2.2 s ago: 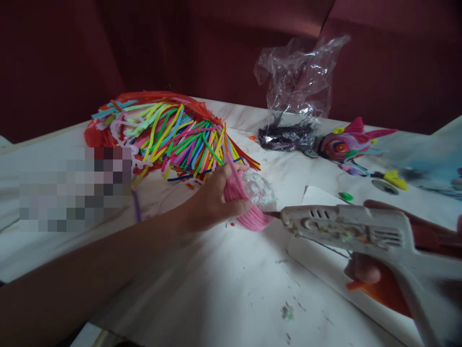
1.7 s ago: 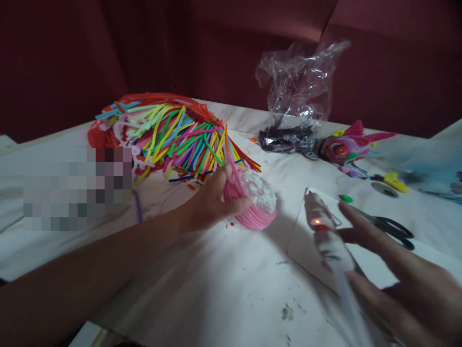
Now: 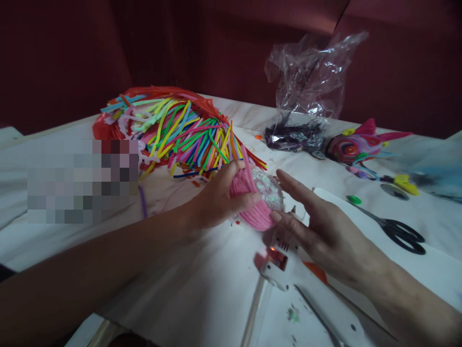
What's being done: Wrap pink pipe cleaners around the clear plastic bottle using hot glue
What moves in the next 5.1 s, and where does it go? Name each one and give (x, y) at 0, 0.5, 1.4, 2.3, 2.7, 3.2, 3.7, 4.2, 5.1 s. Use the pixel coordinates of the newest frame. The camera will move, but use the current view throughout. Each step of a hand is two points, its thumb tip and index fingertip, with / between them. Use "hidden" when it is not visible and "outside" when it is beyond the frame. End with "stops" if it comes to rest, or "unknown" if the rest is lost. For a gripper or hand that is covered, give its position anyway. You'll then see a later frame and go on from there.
plastic bottle wrapped in pink pipe cleaners: (258, 195) (258, 195) (256, 197) (251, 198) (244, 203) (244, 203) (245, 204) (245, 205) (251, 205)
left hand: (261, 196)/(255, 172) (269, 209)/(254, 173) (260, 201)/(255, 176) (250, 196)/(248, 174) (244, 198)/(242, 182) (244, 201)/(239, 187) (248, 206)/(249, 183) (260, 202)/(250, 187) (259, 199)/(253, 178)
right hand: (284, 209)/(278, 173) (282, 211)/(278, 174) (278, 207)/(271, 175) (266, 209)/(265, 178) (254, 214)/(260, 180) (253, 218)/(262, 180) (248, 219)/(262, 181) (252, 219)/(260, 181) (259, 214)/(267, 179)

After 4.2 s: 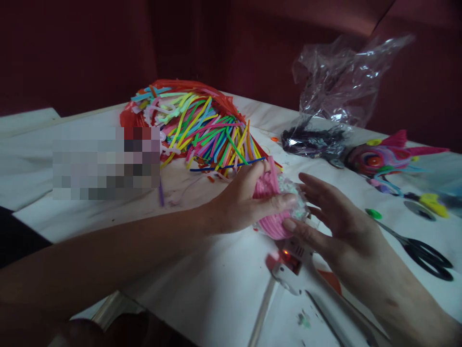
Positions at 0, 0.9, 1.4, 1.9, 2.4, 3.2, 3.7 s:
plastic bottle wrapped in pink pipe cleaners: (278, 200) (284, 201) (292, 199) (290, 201) (294, 200) (298, 202) (299, 207)
left hand: (299, 198)/(283, 184) (295, 196)/(286, 175) (314, 230)/(292, 178) (301, 211)/(290, 169) (309, 220)/(292, 168) (297, 234)/(297, 170) (300, 242)/(299, 176)
right hand: (286, 215)/(293, 179) (296, 210)/(301, 177) (306, 215)/(312, 178) (293, 211)/(312, 182) (307, 215)/(320, 175) (323, 214)/(329, 175) (318, 207)/(308, 177)

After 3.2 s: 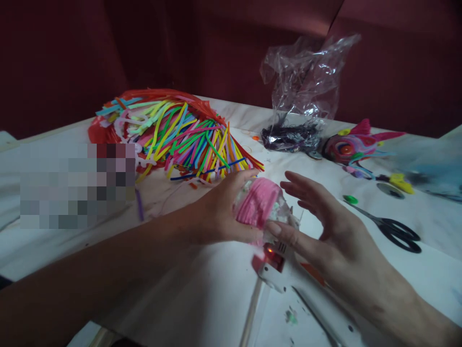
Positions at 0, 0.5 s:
right hand: (276, 218)/(287, 176) (269, 213)/(267, 181)

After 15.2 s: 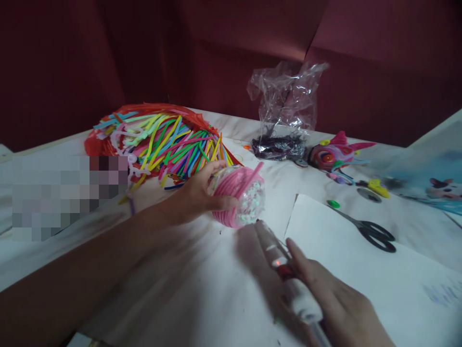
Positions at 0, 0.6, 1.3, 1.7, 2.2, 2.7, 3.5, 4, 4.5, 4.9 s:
plastic bottle wrapped in pink pipe cleaners: (239, 196) (249, 210) (246, 212) (245, 211) (243, 211) (240, 212) stops
white hot glue gun: (292, 284) (265, 312) stops
left hand: (239, 202)/(228, 164) (250, 232)/(236, 172) (248, 240)/(236, 173) (249, 242)/(235, 171) (247, 240)/(244, 178) (244, 235)/(243, 185) (242, 232)/(239, 183) stops
right hand: (300, 299)/(281, 247) (284, 235)/(297, 182) (258, 210)/(261, 177) (260, 210)/(261, 176) (253, 222)/(258, 178) (250, 224)/(256, 180) (251, 222)/(250, 187) (252, 218)/(250, 190) (248, 216)/(248, 190) (259, 214)/(262, 214)

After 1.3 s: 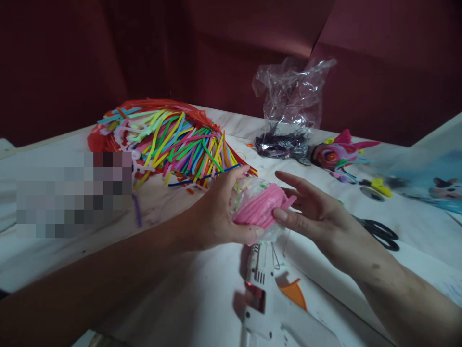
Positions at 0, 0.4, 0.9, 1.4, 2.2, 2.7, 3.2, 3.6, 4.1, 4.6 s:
plastic bottle wrapped in pink pipe cleaners: (258, 209) (258, 208) (256, 208) (252, 209) (250, 209) (250, 208) stops
left hand: (263, 237)/(248, 169) (263, 239)/(246, 168) (261, 237)/(256, 175) (257, 232)/(254, 182) (254, 229)/(249, 180) (252, 230)/(250, 182) (254, 227)/(247, 179) (255, 228)/(248, 180) (253, 226)/(247, 179) (255, 225)/(247, 180)
right hand: (274, 207)/(273, 174) (277, 207)/(273, 173) (270, 219)/(271, 174) (265, 221)/(268, 177) (266, 219)/(261, 184) (267, 215)/(261, 187) (263, 213)/(259, 187) (275, 210)/(274, 211) (272, 213)/(267, 217) (270, 212)/(266, 214)

